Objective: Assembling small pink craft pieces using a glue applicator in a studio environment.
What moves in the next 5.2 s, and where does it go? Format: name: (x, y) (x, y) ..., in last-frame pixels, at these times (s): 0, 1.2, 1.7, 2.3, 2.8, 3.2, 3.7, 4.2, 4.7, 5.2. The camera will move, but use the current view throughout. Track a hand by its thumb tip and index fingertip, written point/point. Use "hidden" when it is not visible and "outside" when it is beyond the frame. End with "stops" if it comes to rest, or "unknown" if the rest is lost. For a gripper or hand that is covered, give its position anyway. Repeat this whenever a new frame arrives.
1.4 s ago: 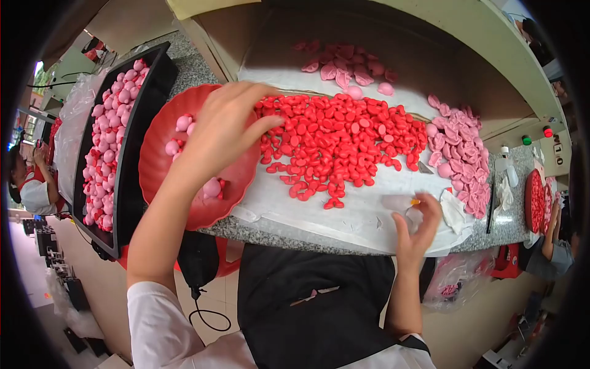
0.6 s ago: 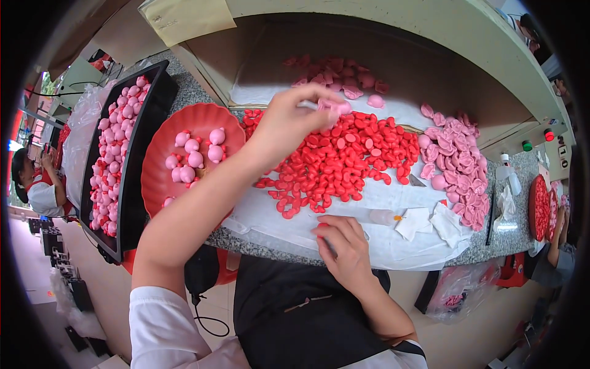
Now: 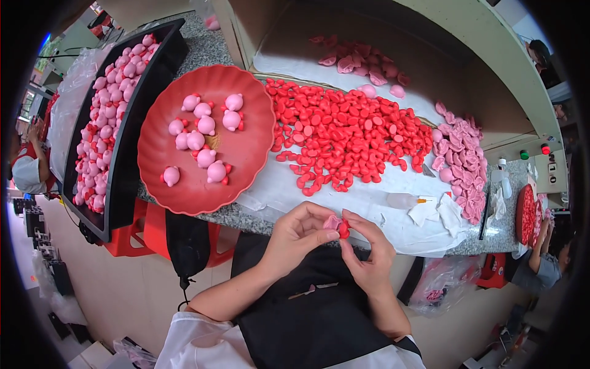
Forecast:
translucent glue bottle with orange nozzle: (402, 200) (402, 200) (402, 200) (402, 200) (402, 200) (405, 204) (436, 262) (397, 301) stops
pink toy body half-shell: (332, 224) (339, 244) (342, 239) (350, 249) (349, 227) (348, 230) (353, 249) (356, 255) stops
red toy feet piece: (344, 230) (350, 244) (351, 241) (362, 248) (352, 241) (345, 243) (345, 262) (346, 268) stops
left hand: (332, 233)/(332, 218) (336, 249)/(338, 240) (337, 242)/(342, 234) (349, 268)/(362, 239) (336, 242)/(350, 212) (326, 228)/(352, 212) (331, 245)/(363, 236) (339, 253)/(366, 244) unknown
right hand: (344, 240)/(353, 221) (341, 253)/(345, 236) (341, 247)/(347, 233) (362, 249)/(355, 236) (403, 239)/(420, 216) (405, 213)/(420, 202) (441, 278)/(451, 246) (370, 329)/(413, 299) (363, 323)/(408, 296) (365, 327)/(411, 299)

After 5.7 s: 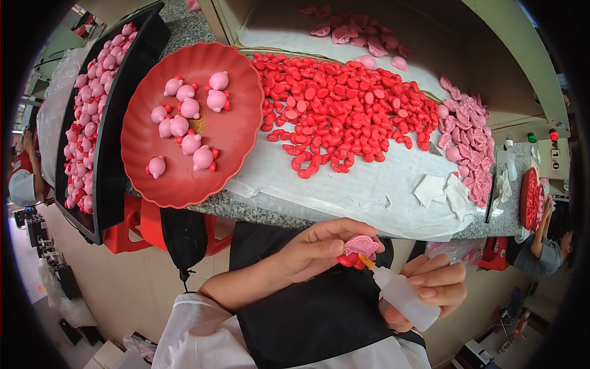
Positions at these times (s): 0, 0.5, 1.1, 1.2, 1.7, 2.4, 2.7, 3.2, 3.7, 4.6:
translucent glue bottle with orange nozzle: (407, 299) (401, 298) (400, 298) (400, 297) (401, 297) (404, 293) (407, 291) (409, 291) (412, 289) (418, 286)
left hand: (340, 244)/(372, 233) (342, 247)/(373, 233) (340, 246)/(374, 232) (340, 246)/(373, 232) (343, 245)/(374, 232) (341, 244)/(373, 227) (338, 242)/(374, 227) (338, 240)/(372, 223) (336, 240)/(369, 222) (337, 242)/(367, 220)
right hand: (373, 325)/(422, 295) (359, 315)/(414, 296) (360, 314)/(410, 299) (361, 313)/(411, 299) (362, 311)/(413, 299) (362, 308)/(417, 295) (365, 309)/(418, 293) (372, 312)/(420, 292) (372, 305)/(425, 291) (383, 307)/(430, 286)

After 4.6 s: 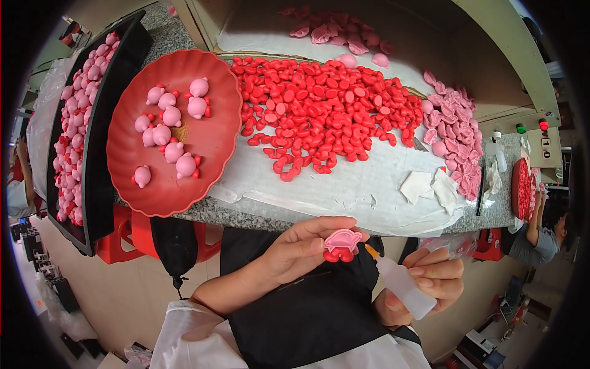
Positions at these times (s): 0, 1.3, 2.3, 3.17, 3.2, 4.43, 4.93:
translucent glue bottle with orange nozzle: (405, 287) (395, 290) (405, 281) (391, 290) (391, 290) (384, 288) (389, 283)
right hand: (371, 308)/(419, 285) (366, 312)/(408, 287) (377, 301)/(423, 273) (367, 317)/(410, 285) (365, 317)/(409, 284) (359, 317)/(403, 282) (367, 312)/(410, 276)

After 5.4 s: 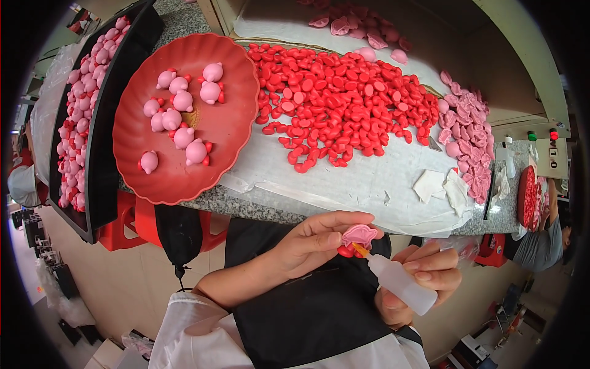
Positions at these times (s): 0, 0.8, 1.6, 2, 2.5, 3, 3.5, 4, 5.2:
translucent glue bottle with orange nozzle: (403, 284) (407, 289) (388, 171) stops
pink toy body half-shell: (359, 236) hidden (342, 227) (346, 227) (359, 227) (368, 234) (371, 240) stops
red toy feet piece: (350, 251) hidden (339, 242) (342, 242) (353, 240) (362, 246) (362, 253) (362, 256) (368, 260)
second pink toy body half-shell: hidden hidden hidden hidden (408, 167) (393, 235) (375, 244) stops
right hand: (376, 311)/(421, 277) (376, 311)/(420, 285) (391, 182)/(413, 161) (444, 151)/(445, 143) (414, 180)/(419, 162) (401, 241)/(409, 213) (381, 262)/(384, 232) (376, 266)/(385, 224) (381, 254)/(365, 236)

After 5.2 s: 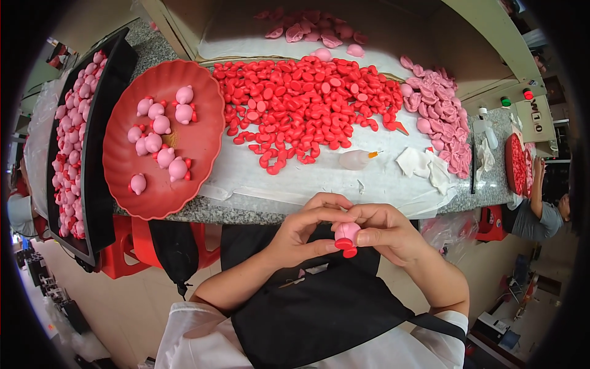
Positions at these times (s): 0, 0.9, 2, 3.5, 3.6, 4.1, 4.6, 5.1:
pink toy body half-shell: (347, 232) (335, 236) (330, 239) (329, 226) (328, 226) (320, 212) (317, 214) (303, 211)
red toy feet piece: (347, 247) (318, 236) hidden (310, 233) (310, 233) (333, 226) (329, 225) (316, 221)
second pink toy body half-shell: (348, 232) (336, 237) (332, 241) (330, 228) (329, 228) (321, 212) (318, 214) (304, 211)
left hand: (338, 251)/(350, 221) (331, 251)/(332, 228) (311, 246)/(313, 236) (325, 242)/(319, 226) (324, 242)/(318, 226) (307, 213)/(324, 201) (302, 212)/(318, 199) (277, 201)/(313, 194)
right hand: (358, 239)/(341, 225) (333, 244)/(343, 221) (317, 257)/(334, 229) (336, 246)/(333, 216) (332, 246)/(333, 215) (312, 220)/(327, 199) (305, 224)/(322, 204) (300, 220)/(312, 197)

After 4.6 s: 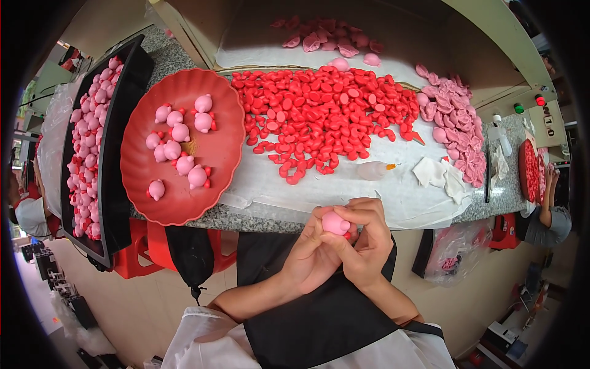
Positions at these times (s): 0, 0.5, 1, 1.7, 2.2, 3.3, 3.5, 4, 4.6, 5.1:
pink toy body half-shell: (335, 223) (322, 220) (327, 234) (340, 236) (341, 234) (334, 234) (338, 231) (332, 227) (335, 220) (338, 232)
red toy feet piece: (347, 234) (334, 230) (330, 235) (325, 243) (331, 237) (349, 240) (349, 243) (339, 239) (342, 232) hidden
second pink toy body half-shell: (336, 223) (322, 220) (328, 235) (341, 237) (342, 235) (335, 234) (339, 231) (334, 226) (336, 220) (339, 233)
left hand: (320, 221)/(335, 208) (296, 210)/(331, 204) (320, 251)/(319, 222) (339, 243)/(342, 224) (338, 243)/(339, 218) (337, 249)/(331, 221) (333, 244)/(334, 218) (319, 231)/(338, 212) (321, 223)/(338, 211) (335, 242)/(335, 219)
right hand: (323, 233)/(340, 214) (318, 229)/(330, 207) (332, 248)/(344, 234) (336, 252)/(352, 221) (346, 239)/(348, 224) (331, 256)/(353, 218) (335, 247)/(352, 219) (333, 239)/(352, 220) (330, 248)/(353, 208) (335, 248)/(349, 219)

